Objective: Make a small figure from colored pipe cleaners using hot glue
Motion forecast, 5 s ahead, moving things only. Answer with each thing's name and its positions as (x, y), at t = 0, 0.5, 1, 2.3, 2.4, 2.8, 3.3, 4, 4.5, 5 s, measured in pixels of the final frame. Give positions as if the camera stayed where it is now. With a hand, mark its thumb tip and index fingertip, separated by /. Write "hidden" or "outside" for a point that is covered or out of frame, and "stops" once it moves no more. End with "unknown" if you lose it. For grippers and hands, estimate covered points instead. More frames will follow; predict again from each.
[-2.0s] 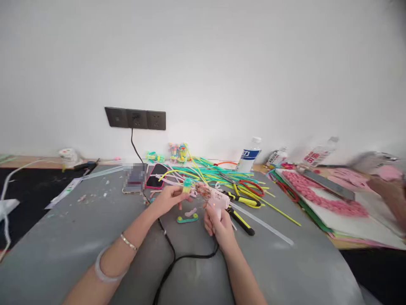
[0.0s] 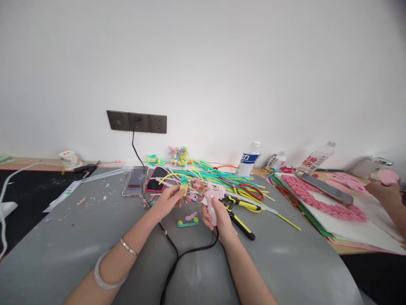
pink hot glue gun: (211, 194) (211, 194) (211, 194) (111, 187) (92, 208) (93, 215) (99, 216) stops
teal pipe cleaner piece with yellow-green ends: (188, 225) (188, 225) (188, 225) (188, 225) (188, 225) (188, 225) (188, 225) (183, 226) (207, 184) (187, 177)
right hand: (213, 197)/(201, 202) (212, 197)/(200, 203) (212, 197)/(200, 204) (117, 203)/(131, 173) (101, 225)/(113, 185) (103, 230)/(102, 198) (175, 200)/(171, 203) (182, 228)/(177, 229) (207, 184)/(208, 183) (192, 179)/(194, 178)

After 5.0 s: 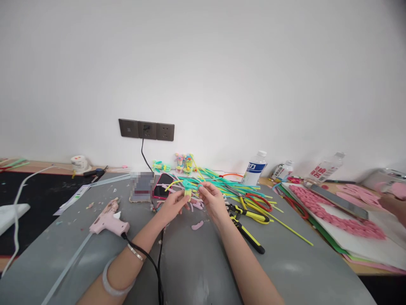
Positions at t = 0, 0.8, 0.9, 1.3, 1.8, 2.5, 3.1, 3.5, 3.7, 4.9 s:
yellow and teal pipe cleaner figure body: (188, 190) (190, 192) (190, 192) (191, 192) (191, 193) (191, 194) (192, 196) (192, 196) (192, 196) (176, 188)
teal pipe cleaner piece with yellow-green ends: (195, 185) (193, 187) (193, 187) (207, 180) (195, 187) (194, 188) (193, 189) (194, 189) (194, 189) (175, 186)
left hand: (192, 195)/(194, 196) (194, 197)/(196, 196) (194, 197)/(196, 197) (195, 198)/(195, 198) (194, 197)/(196, 197) (196, 199)/(197, 199) (197, 204)/(197, 201) (198, 204)/(197, 201) (198, 205)/(197, 201) (183, 189)/(180, 198)
right hand: (200, 187)/(201, 185) (199, 188)/(200, 187) (199, 188)/(201, 187) (214, 183)/(215, 181) (202, 188)/(203, 187) (200, 189)/(202, 188) (199, 189)/(203, 190) (199, 190)/(203, 191) (199, 191)/(203, 191) (201, 187)/(203, 185)

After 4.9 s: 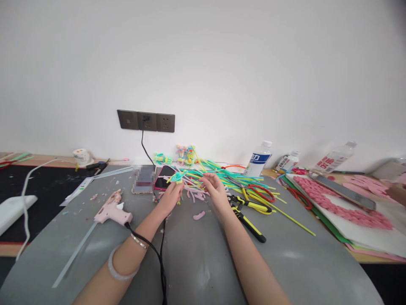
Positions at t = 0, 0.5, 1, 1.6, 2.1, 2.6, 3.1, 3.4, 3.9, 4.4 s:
yellow and teal pipe cleaner figure body: (178, 180) (188, 181) (189, 183) (192, 183) (192, 184) (193, 184) (193, 184) (193, 184) (187, 182) (186, 181)
teal pipe cleaner piece with yellow-green ends: (176, 178) (194, 179) (194, 179) (195, 180) (195, 180) (196, 180) (196, 181) (196, 181) (193, 182) (191, 180)
left hand: (185, 180)/(182, 189) (192, 187)/(188, 188) (194, 189)/(185, 189) (192, 185)/(189, 188) (194, 186)/(190, 188) (194, 187)/(190, 189) (194, 187)/(190, 189) (194, 187)/(190, 189) (189, 186)/(186, 182) (184, 184)/(185, 182)
right hand: (203, 179)/(204, 177) (208, 176)/(206, 176) (201, 180)/(199, 181) (201, 181)/(202, 179) (200, 182)/(202, 178) (201, 181)/(202, 178) (201, 181)/(202, 178) (201, 181)/(202, 178) (211, 174)/(207, 175) (200, 183)/(199, 173)

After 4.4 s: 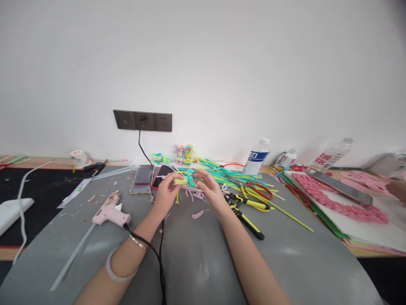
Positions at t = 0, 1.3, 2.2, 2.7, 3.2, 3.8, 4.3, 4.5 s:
right hand: (198, 182)/(197, 172) (192, 188)/(190, 177) stops

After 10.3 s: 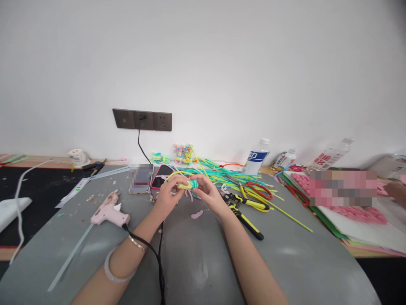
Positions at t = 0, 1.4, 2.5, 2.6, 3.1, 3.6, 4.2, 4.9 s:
teal pipe cleaner piece with yellow-green ends: (192, 184) (189, 176) (192, 180) (192, 180) (192, 180) (193, 180) (193, 180) (189, 179)
left hand: (185, 188)/(188, 187) (188, 183)/(181, 183) (192, 188)/(189, 186) (192, 188)/(189, 186) (192, 188)/(189, 186) (192, 189)/(189, 186) (192, 189)/(187, 186) (192, 193)/(184, 189)
right hand: (194, 189)/(192, 181) (207, 176)/(202, 170) (198, 179)/(199, 184) (199, 179)/(199, 183) (196, 182)/(198, 182) (196, 182)/(199, 184) (197, 182)/(199, 183) (190, 188)/(193, 187)

